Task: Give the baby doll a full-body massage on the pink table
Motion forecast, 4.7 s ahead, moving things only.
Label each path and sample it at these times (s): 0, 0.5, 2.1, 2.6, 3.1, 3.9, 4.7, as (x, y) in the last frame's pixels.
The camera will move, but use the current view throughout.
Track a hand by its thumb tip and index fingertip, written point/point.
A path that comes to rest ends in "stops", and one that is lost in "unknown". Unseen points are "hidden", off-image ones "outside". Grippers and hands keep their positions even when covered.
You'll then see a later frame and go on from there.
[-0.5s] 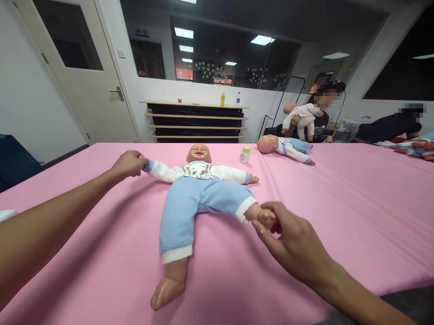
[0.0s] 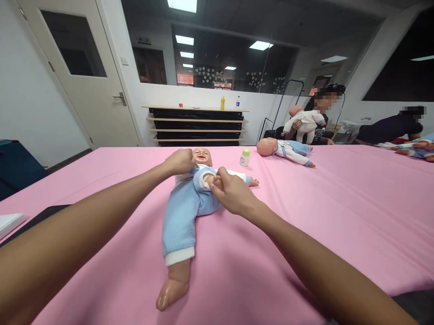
left hand: (205, 164)/(196, 162) (149, 171)/(146, 176) (199, 160)/(195, 159) unknown
right hand: (216, 183)/(221, 183) (257, 248)/(260, 244) (214, 184)/(217, 184) (253, 247)/(257, 252) (214, 182)/(218, 182) (248, 207)/(251, 204) (253, 255)/(259, 258)

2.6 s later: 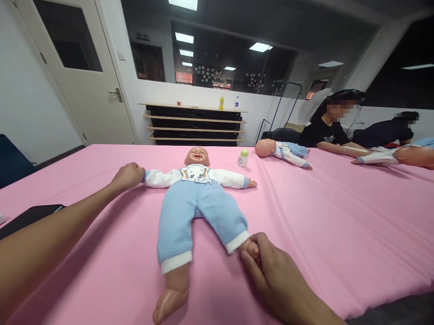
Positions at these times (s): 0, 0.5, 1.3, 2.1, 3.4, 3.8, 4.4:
right hand: (250, 254)/(254, 259) (211, 184)/(215, 184) (246, 213)/(249, 209) (250, 262)/(256, 265) (248, 220)/(250, 215) (236, 231)/(240, 229) (251, 213)/(251, 204)

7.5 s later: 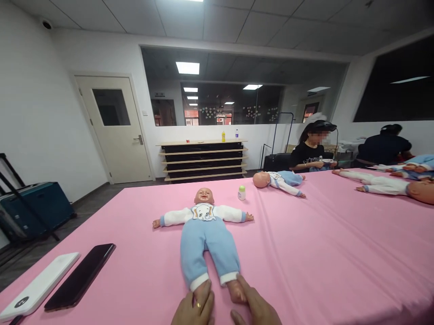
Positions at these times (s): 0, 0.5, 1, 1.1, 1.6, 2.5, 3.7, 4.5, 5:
left hand: (204, 310)/(213, 292) (186, 320)/(194, 323) (184, 299)/(199, 273) (186, 269)/(194, 247) (203, 213)/(199, 203) (201, 205)/(199, 199) stops
right hand: (239, 309)/(238, 277) (236, 297)/(232, 292) (238, 271)/(233, 260) (233, 256)/(230, 244) (209, 214)/(210, 203) (203, 208)/(210, 199) stops

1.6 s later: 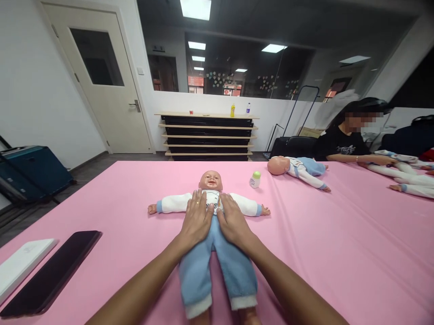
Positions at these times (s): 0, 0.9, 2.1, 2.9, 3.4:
baby doll in blue and white outfit: (212, 226) (210, 221) stops
left hand: (212, 207)/(206, 192) (208, 194)/(205, 185) stops
right hand: (219, 209)/(220, 194) (210, 198)/(218, 186) (212, 198)/(220, 184) stops

